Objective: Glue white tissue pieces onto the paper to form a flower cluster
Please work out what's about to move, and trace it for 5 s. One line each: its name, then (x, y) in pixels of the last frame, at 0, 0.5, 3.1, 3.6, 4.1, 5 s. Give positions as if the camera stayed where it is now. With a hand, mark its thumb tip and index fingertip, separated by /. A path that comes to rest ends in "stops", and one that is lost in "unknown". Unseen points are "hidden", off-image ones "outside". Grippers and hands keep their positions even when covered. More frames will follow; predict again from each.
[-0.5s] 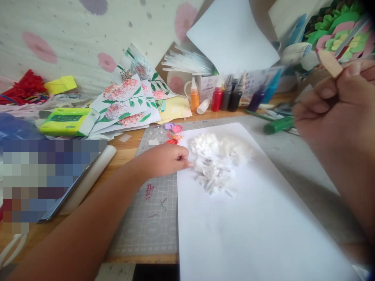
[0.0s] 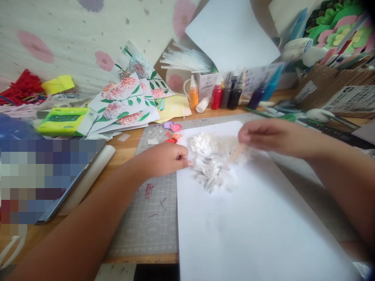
wooden craft stick: (237, 152) (315, 71) (222, 154) (262, 155) (254, 143) (236, 162)
left hand: (191, 164)/(174, 164) (192, 164)/(173, 164) (187, 143)/(171, 153) (190, 146)/(174, 154) (190, 148)/(174, 155) (191, 149)/(175, 155)
right hand: (240, 136)/(248, 140) (319, 75)/(333, 81) (246, 145)/(233, 150) (273, 135)/(262, 145) (273, 121)/(259, 127) (248, 145)/(244, 156)

